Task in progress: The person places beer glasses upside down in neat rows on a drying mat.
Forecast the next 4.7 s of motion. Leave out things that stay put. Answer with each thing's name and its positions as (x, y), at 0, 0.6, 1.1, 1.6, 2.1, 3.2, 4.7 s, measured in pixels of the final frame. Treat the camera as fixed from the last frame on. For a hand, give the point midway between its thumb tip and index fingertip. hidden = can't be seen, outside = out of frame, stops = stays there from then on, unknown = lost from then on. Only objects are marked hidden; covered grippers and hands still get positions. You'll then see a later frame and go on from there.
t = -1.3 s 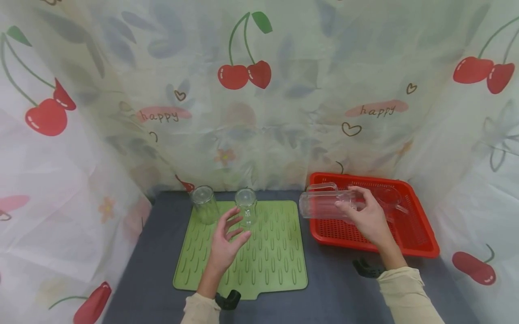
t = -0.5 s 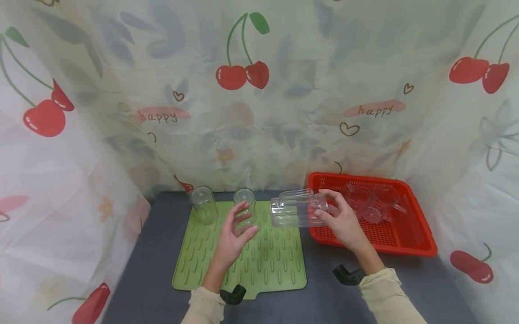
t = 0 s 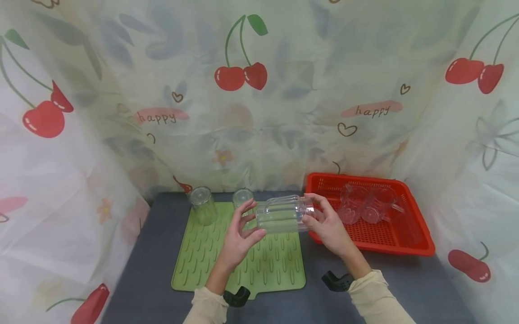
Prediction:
clear glass beer mug: (284, 215) (271, 221) (271, 225) (272, 229) (271, 230) (263, 210) (277, 204)
left hand: (259, 212) (259, 214) (262, 220) (264, 224) (264, 220) (265, 202) (287, 192)
right hand: (301, 205) (291, 210) (287, 216) (288, 218) (288, 223) (319, 211) (333, 202)

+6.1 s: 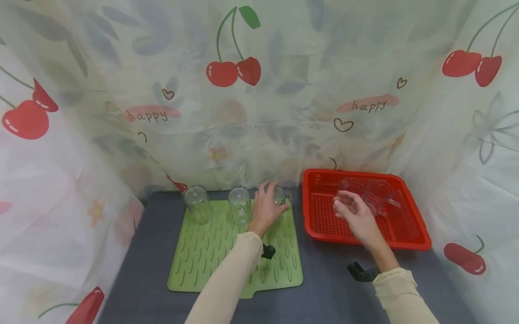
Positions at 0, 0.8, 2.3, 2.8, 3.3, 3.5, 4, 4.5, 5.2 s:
clear glass beer mug: (348, 197) (348, 197) (348, 197) (348, 197) (343, 202) (343, 202) (342, 203) (341, 200) (331, 195)
left hand: (283, 192) (282, 194) (270, 211) (266, 213) (261, 212) (260, 212) (257, 212) (256, 211) (253, 208)
right hand: (333, 196) (347, 182) (343, 187) (341, 192) (338, 193) (338, 193) (336, 193) (338, 189) (334, 182)

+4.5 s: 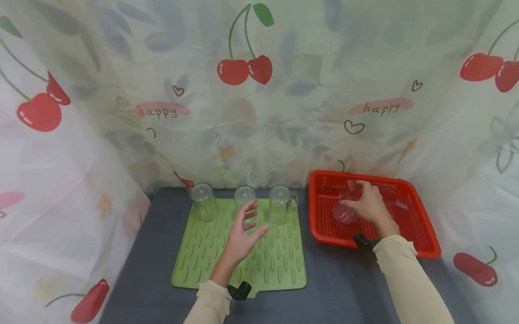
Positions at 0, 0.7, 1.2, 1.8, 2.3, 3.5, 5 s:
clear glass beer mug: (349, 203) (340, 198) (326, 196) (305, 201) (295, 209) (272, 221) (260, 229)
left hand: (262, 211) (259, 208) (263, 205) (266, 205) (269, 208) (267, 213) (259, 221)
right hand: (345, 192) (342, 185) (334, 183) (322, 190) (310, 199) (289, 209) (308, 210)

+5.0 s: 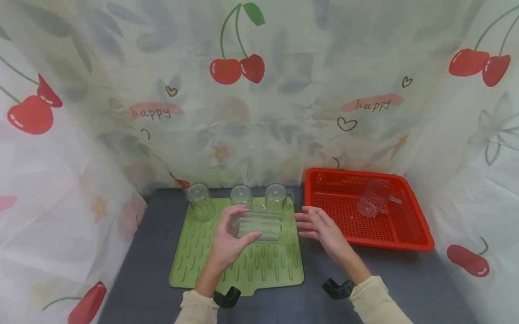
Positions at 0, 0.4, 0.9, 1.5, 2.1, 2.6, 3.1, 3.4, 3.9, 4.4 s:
clear glass beer mug: (255, 227) (245, 229) (229, 230) (220, 232) stops
left hand: (255, 219) (246, 221) (236, 220) (231, 226) (231, 226) (233, 223) (229, 221) (227, 219) (227, 216) (232, 217)
right hand: (304, 207) (322, 198) (330, 198) (332, 197) (332, 198) (328, 200) (332, 196) (341, 191) (350, 189) (358, 181)

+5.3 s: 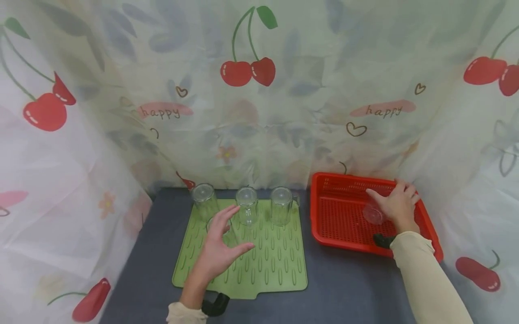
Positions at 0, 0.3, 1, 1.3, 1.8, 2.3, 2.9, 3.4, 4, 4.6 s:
clear glass beer mug: (381, 205) (381, 205) (381, 205) (381, 207) (379, 208) (373, 202) (360, 193) (348, 194) (332, 203) (311, 213)
left hand: (247, 223) (248, 224) (250, 227) (251, 228) (249, 229) (249, 229) (248, 230) (250, 231) (256, 231) (262, 230)
right hand: (378, 184) (378, 185) (379, 188) (376, 192) (375, 193) (371, 186) (363, 180) (355, 183) (344, 192) (324, 201)

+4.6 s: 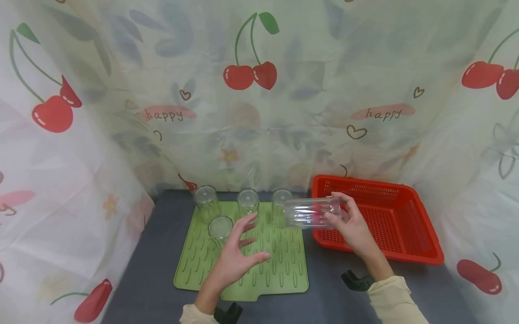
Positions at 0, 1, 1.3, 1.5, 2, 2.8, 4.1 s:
clear glass beer mug: (312, 213) (284, 233) (279, 236) (278, 235) (275, 238) (272, 238) (267, 234)
left hand: (263, 231) (269, 231) (270, 232) (270, 233) (272, 235) (270, 232) (272, 225)
right hand: (325, 202) (300, 220) (294, 223) (294, 223) (290, 222) (288, 227) (303, 223)

